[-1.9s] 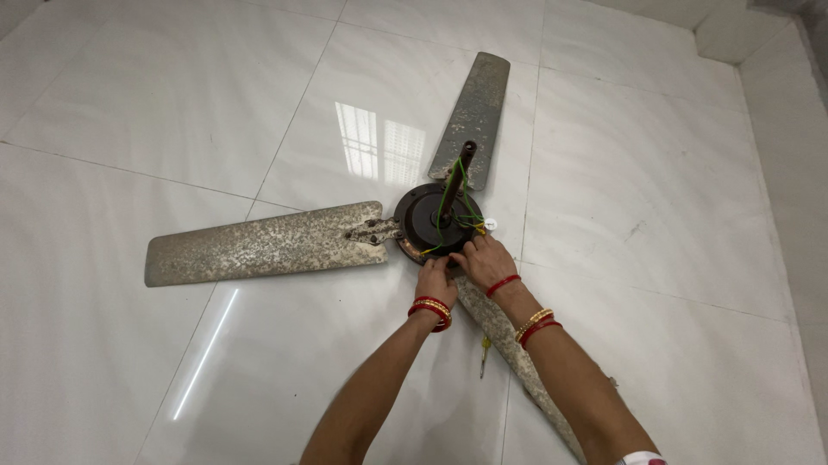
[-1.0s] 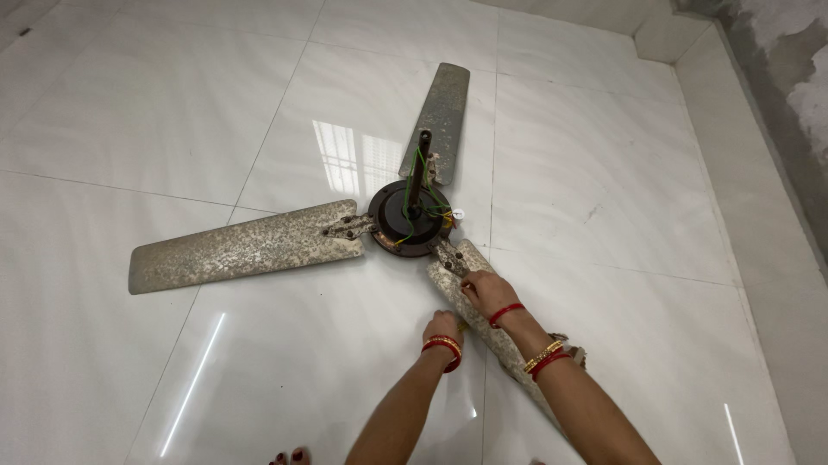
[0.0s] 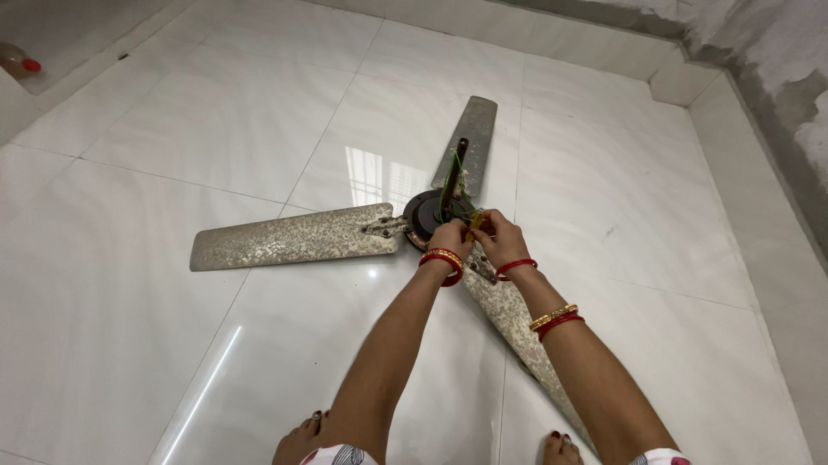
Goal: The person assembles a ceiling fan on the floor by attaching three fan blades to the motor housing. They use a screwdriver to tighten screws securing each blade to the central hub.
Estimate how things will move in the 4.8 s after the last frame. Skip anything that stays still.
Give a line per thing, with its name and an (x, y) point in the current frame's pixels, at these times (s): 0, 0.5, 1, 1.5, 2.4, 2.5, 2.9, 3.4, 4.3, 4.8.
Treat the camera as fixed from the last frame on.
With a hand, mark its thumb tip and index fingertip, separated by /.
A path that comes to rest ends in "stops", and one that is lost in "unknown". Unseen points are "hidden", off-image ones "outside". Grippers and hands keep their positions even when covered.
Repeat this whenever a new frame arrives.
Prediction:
left hand: (469, 242)/(464, 233) (464, 239)/(463, 232) (467, 240)/(463, 235) (466, 241)/(462, 233) (464, 239)/(463, 233) (464, 240)/(463, 232) (465, 239)/(466, 228) (464, 241)/(467, 218) stops
right hand: (476, 233)/(478, 222) (473, 232)/(468, 205) (475, 232)/(464, 207) (475, 230)/(462, 206) (478, 226)/(465, 201) (480, 224)/(465, 201) (473, 221)/(466, 207) (470, 227)/(467, 216) (471, 225)/(466, 212) (477, 224)/(469, 209)

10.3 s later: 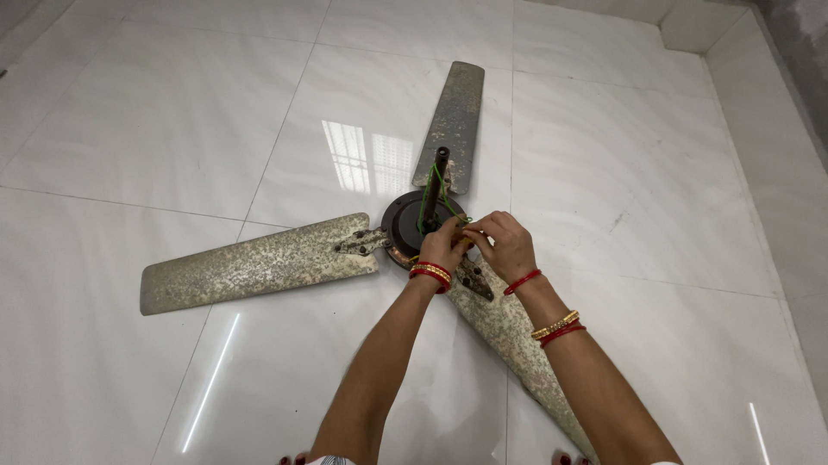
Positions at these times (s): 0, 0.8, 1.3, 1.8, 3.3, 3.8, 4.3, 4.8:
left hand: (465, 243)/(463, 217) (467, 241)/(465, 214) (465, 242)/(459, 205) (459, 240)/(460, 206) (437, 272)/(448, 247) (434, 275)/(437, 241) stops
right hand: (470, 233)/(472, 230) (464, 237)/(474, 233) (464, 238)/(476, 231) (469, 237)/(469, 229) (469, 236)/(465, 226) (471, 239)/(464, 223) (465, 245)/(458, 222) (461, 245)/(456, 224)

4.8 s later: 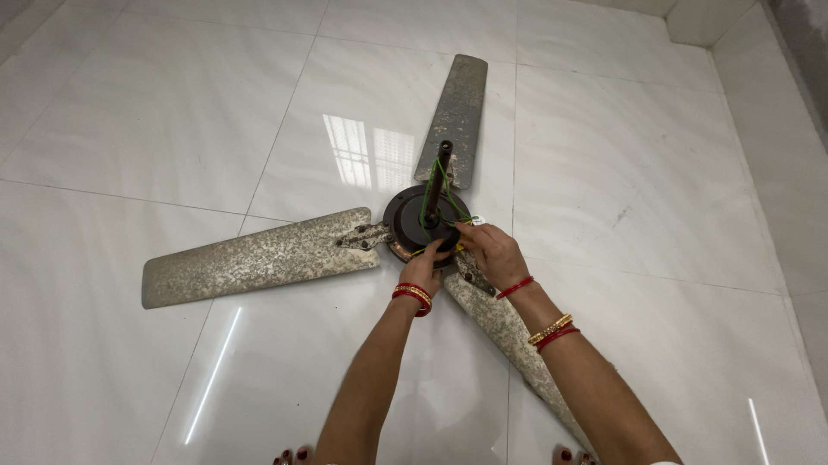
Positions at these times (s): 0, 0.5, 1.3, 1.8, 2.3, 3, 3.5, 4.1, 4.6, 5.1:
yellow screwdriver: (461, 242) (460, 242) (465, 245) (470, 240) (461, 266) (441, 319) (433, 307) stops
brown striped cloth: hidden hidden hidden hidden hidden (585, 354) (579, 341) (595, 305) (500, 260) (447, 244)
left hand: (435, 272)/(440, 238) (444, 269)/(446, 236) (445, 268)/(447, 235) (446, 269)/(451, 241) (458, 277)/(457, 260) (461, 307)/(464, 301) (548, 334)/(555, 323) (578, 304)/(578, 290) (488, 252)/(485, 234) (431, 244)/(414, 227)
right hand: (464, 242)/(459, 222) (463, 235)/(463, 224) (475, 245)/(467, 226) (480, 240)/(477, 227) (475, 254)/(479, 254) (550, 294)/(548, 298) (588, 333)/(581, 331) (622, 288)/(621, 279) (500, 270)/(497, 247) (458, 263)/(445, 252)

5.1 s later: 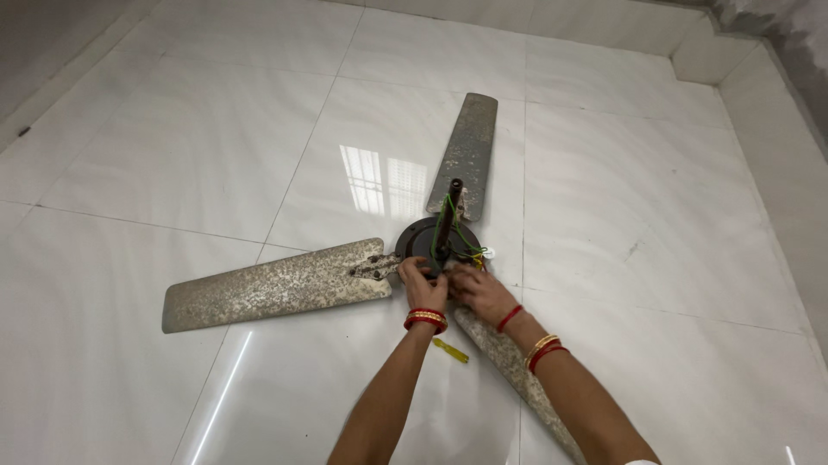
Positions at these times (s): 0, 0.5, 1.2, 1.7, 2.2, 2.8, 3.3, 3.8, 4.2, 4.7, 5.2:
brown striped cloth: (455, 275) (459, 281) (453, 284) (453, 274) (454, 258) (452, 258) (467, 232) (461, 252) (462, 251) (449, 270) (458, 242)
white capacitor with wires: (488, 253) (488, 253) (488, 253) (488, 253) (488, 253) (488, 253) hidden hidden hidden (474, 320) (452, 311)
left hand: (440, 275)/(424, 257) (453, 257)/(427, 227) (459, 221)/(455, 212) (445, 231)/(449, 221) (434, 248)/(446, 241) (397, 215)/(407, 208) (412, 229)/(423, 231) (421, 236)/(431, 239) (440, 258)/(448, 252) (444, 262)/(458, 267) (447, 275)/(439, 269)
right hand: (467, 294)/(454, 283) (470, 302)/(461, 293) (460, 300)/(451, 290) (464, 302)/(454, 285) (438, 278)/(430, 261) (421, 265)/(413, 247) (477, 237)/(469, 221) (470, 262)/(470, 249) (467, 253)/(477, 239) (458, 278)/(457, 259) (467, 238)/(464, 212)

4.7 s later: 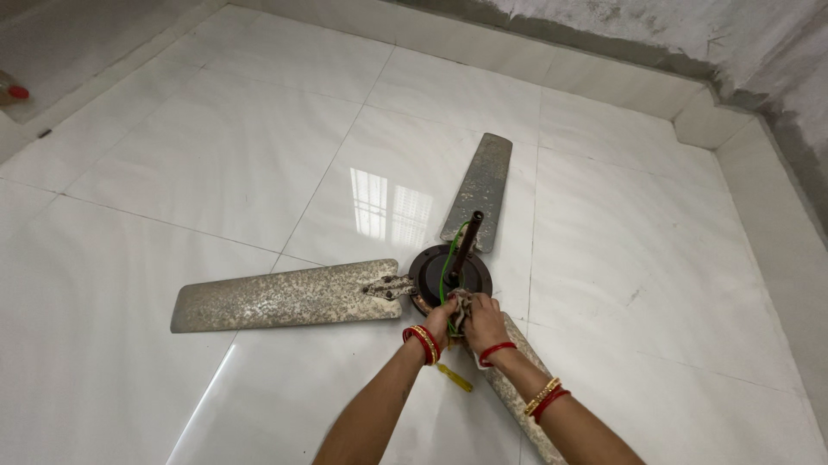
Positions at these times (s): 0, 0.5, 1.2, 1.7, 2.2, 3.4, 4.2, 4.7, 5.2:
brown striped cloth: (462, 307) (472, 280) (462, 298) (476, 329) (453, 305) (478, 261) (439, 309) (455, 248) (441, 308)
white capacitor with wires: (483, 360) (462, 350) (463, 359) (453, 355) (451, 347) (429, 313) (417, 256) (428, 252) (428, 257)
left hand: (454, 299)/(468, 305) (458, 312)/(450, 306) (459, 333)/(461, 311) (452, 325)/(464, 317) (446, 313)/(458, 315) (425, 292)/(414, 279) (414, 246)/(422, 244) (427, 244)/(436, 239) (428, 250)/(432, 240)
right hand: (469, 317)/(469, 297) (481, 277)/(479, 252) (466, 307)/(463, 282) (482, 314)/(470, 316) (467, 316)/(449, 307) (481, 287)/(469, 267) (444, 338)/(435, 327) (411, 295)/(416, 268) (437, 332)/(420, 315)

